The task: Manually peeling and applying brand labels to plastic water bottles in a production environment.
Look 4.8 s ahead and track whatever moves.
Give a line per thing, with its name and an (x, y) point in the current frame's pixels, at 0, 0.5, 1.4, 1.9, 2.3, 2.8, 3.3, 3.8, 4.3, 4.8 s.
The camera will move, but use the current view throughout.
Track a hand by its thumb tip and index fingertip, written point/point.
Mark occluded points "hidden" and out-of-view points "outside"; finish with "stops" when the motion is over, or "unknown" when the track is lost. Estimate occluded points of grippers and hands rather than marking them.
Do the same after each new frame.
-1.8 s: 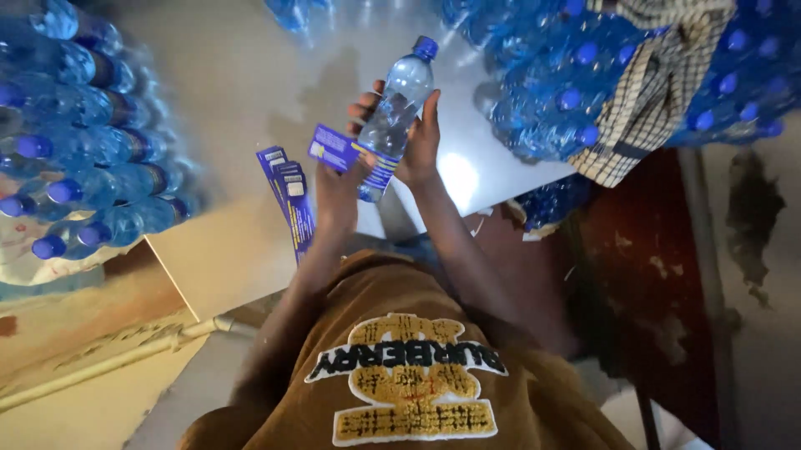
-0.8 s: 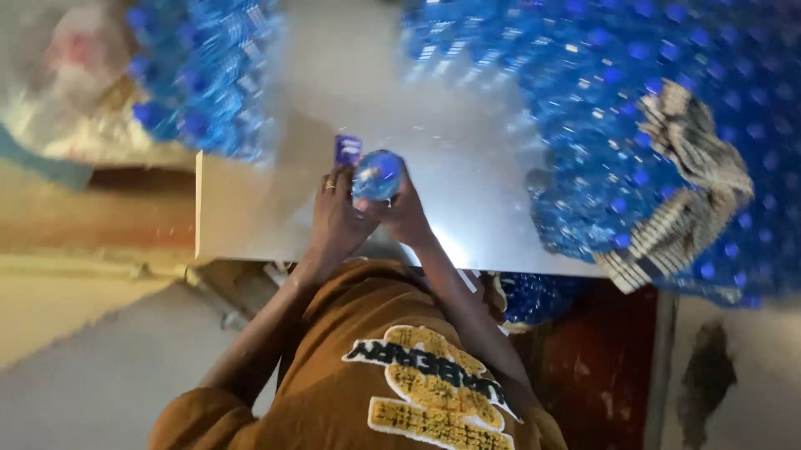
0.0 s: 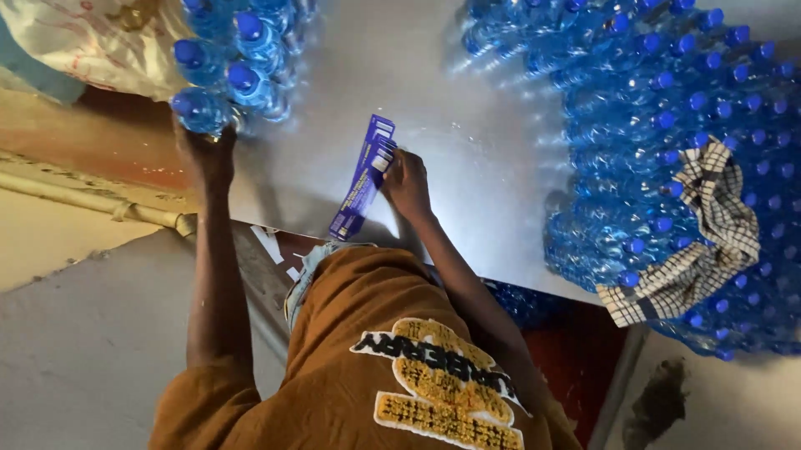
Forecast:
clear water bottle with blue cap: hidden hidden hidden hidden hidden hidden hidden hidden (583, 225) (491, 209)
purple brand label: (367, 185) (363, 190) (476, 184) (518, 221) (646, 335) (551, 287) (535, 180) (536, 229) (521, 306) (591, 266)
left hand: (233, 123)/(194, 98) (356, 186)/(348, 177) (482, 162)/(476, 158) (502, 195)/(484, 193) (421, 264)/(427, 253) (528, 272)/(532, 276) (499, 129)/(501, 132) (500, 279)/(526, 257) (580, 250)/(598, 221) (504, 217)/(484, 198)
right hand: (381, 175)/(391, 149) (373, 173)/(380, 145) (475, 182)/(468, 177) (525, 225)/(528, 226) (665, 366)/(667, 366) (541, 281)/(544, 272) (507, 292)/(508, 290) (525, 268)/(516, 270) (528, 331)/(513, 338) (592, 269)/(586, 270)

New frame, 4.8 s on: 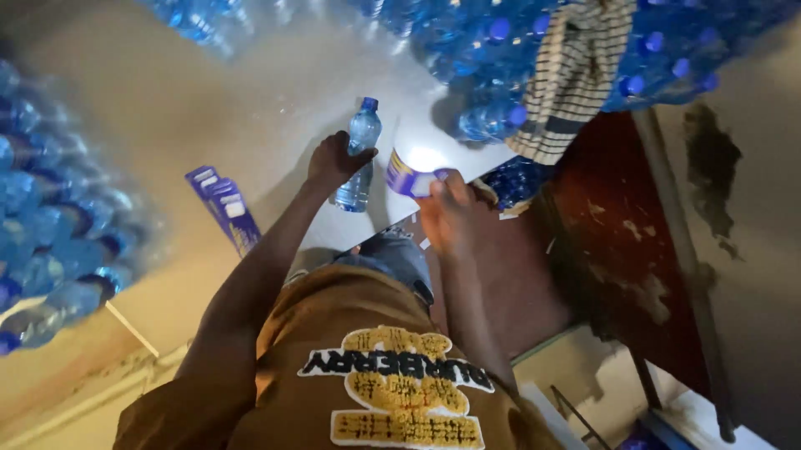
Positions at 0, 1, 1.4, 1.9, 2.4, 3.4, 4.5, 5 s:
clear water bottle with blue cap: (358, 156) (346, 154) (346, 154) (346, 154) (346, 154) (320, 164) (342, 155) (335, 173)
purple brand label: (412, 179) (332, 195) (328, 198) (327, 198) (327, 200) (310, 198) (322, 210) (315, 225)
left hand: (376, 152)/(351, 149) (329, 183)/(316, 186) (324, 184)/(311, 187) (324, 180)/(311, 181) (323, 186)/(310, 187) (302, 194)/(308, 197) (310, 182)/(295, 178) (333, 227)/(302, 187)
right hand: (430, 170)/(436, 168) (380, 190)/(385, 201) (377, 197)/(376, 205) (377, 199)/(377, 208) (375, 197)/(374, 206) (334, 192)/(332, 188) (395, 112)/(320, 114) (395, 126)/(312, 127)

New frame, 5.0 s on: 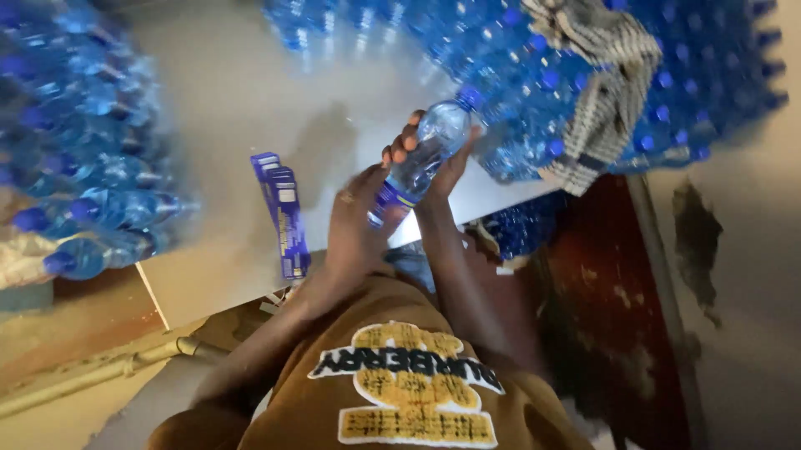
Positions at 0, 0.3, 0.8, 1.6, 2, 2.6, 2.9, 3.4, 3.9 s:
clear water bottle with blue cap: (425, 156) (327, 182) (168, 258) (143, 244) stops
purple brand label: hidden hidden (263, 230) (284, 230) (279, 232) (309, 164) (322, 163) (556, 144) (451, 182)
left hand: (410, 205)/(392, 165) (348, 229)/(315, 192) (207, 248)/(154, 260) (199, 249)/(166, 267) (251, 207)/(242, 200) (313, 160)/(302, 152) (332, 155)/(317, 161) (376, 225)/(375, 218) (436, 189)/(440, 191)
right hand: (477, 131)/(414, 117) (353, 168)/(325, 141) (255, 246)/(247, 212) (284, 204)/(273, 184) (291, 188)/(290, 188) (315, 163)/(317, 174) (336, 167)/(334, 172) (621, 150)/(613, 163) (463, 179)/(450, 172)

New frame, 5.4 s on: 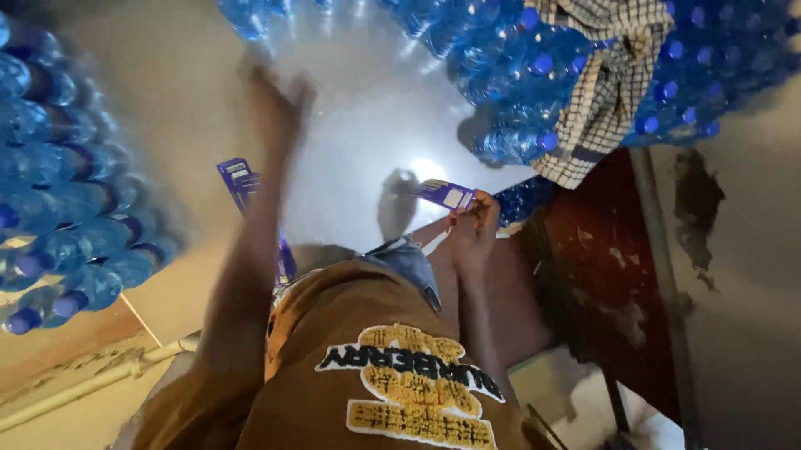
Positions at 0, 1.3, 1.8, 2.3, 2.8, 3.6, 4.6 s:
clear water bottle with blue cap: (247, 19) (247, 19) (247, 19) (247, 19) (247, 19) (324, 158) (347, 162)
purple brand label: (447, 195) (334, 180) (334, 192) (334, 190) (332, 190) (315, 197) (344, 210)
left hand: (307, 80)/(265, 54) (327, 166)/(325, 169) (329, 182)/(322, 190) (328, 176)/(320, 185) (326, 172)/(320, 179) (306, 187)/(303, 186) (334, 193)/(320, 185)
right hand: (460, 208)/(474, 196) (383, 178)/(384, 185) (382, 185)/(384, 194) (381, 185)/(381, 193) (375, 183)/(376, 191) (336, 206)/(335, 186) (401, 109)/(325, 108)

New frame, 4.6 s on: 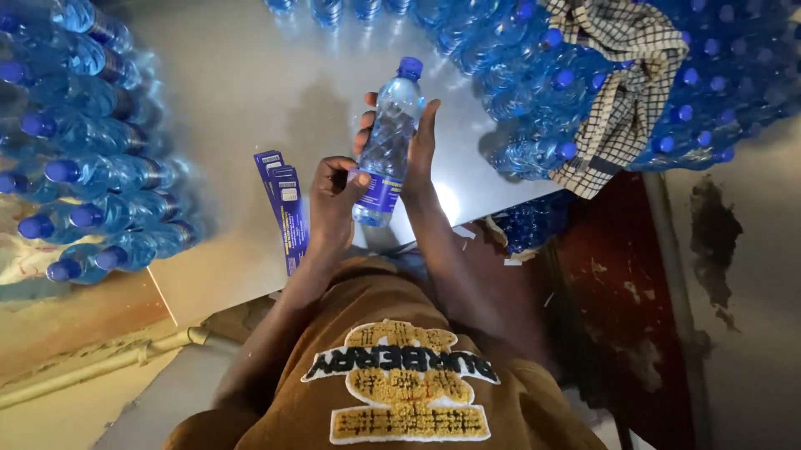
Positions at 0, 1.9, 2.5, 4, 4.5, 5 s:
clear water bottle with blue cap: (389, 141) hidden hidden outside stops
purple brand label: hidden (287, 205) (282, 212) (419, 240) (383, 239) (420, 156)
left hand: (372, 174)/(359, 168) (158, 16)/(111, 3) (267, 155)/(268, 146) (397, 229)/(392, 225) (374, 206)/(371, 202) (364, 195)/(383, 205)
right hand: (439, 105)/(372, 96) (288, 183)/(280, 147) (287, 162)/(287, 165) (517, 205)/(528, 196) (390, 228)/(398, 212) (429, 196)/(441, 166)

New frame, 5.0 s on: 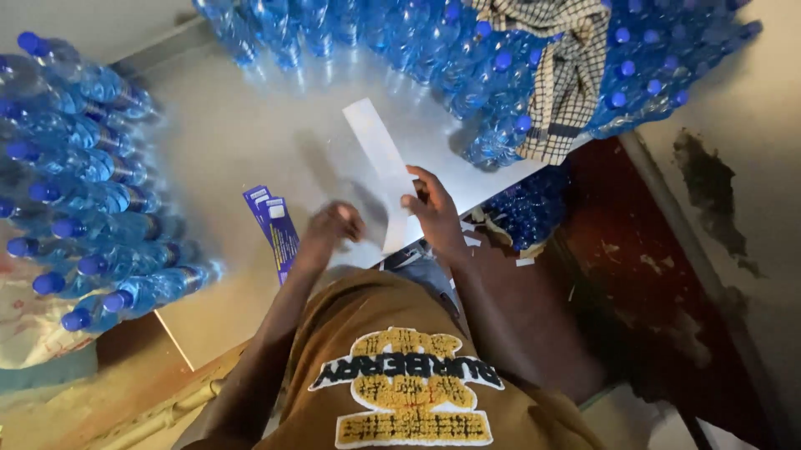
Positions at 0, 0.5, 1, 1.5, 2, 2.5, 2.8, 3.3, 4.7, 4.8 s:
clear water bottle with blue cap: hidden hidden hidden hidden hidden hidden hidden (283, 30) (372, 147) (372, 147)
purple brand label: (384, 162) (375, 185) (367, 178) (378, 193) (315, 153) (367, 110) (414, 137) (436, 204) (360, 187) (360, 191)
white backing paper strip: hidden hidden hidden hidden (369, 197) (324, 189) stops
left hand: (339, 206)/(361, 215) (336, 159)/(347, 150) (374, 175)/(367, 173) (378, 185)/(373, 188) (258, 136)/(263, 141) (387, 162)/(363, 143) (428, 196)/(416, 160) (305, 45)/(265, 21) (357, 173)/(358, 192) (358, 178)/(358, 194)
right hand: (400, 197)/(406, 168) (401, 209)/(397, 191) (377, 192)/(381, 163) (387, 190)/(387, 167) (420, 202)/(419, 206) (423, 197)/(427, 182) (430, 175)/(441, 172) (481, 214)/(476, 212) (397, 184)/(400, 183) (397, 184)/(399, 184)

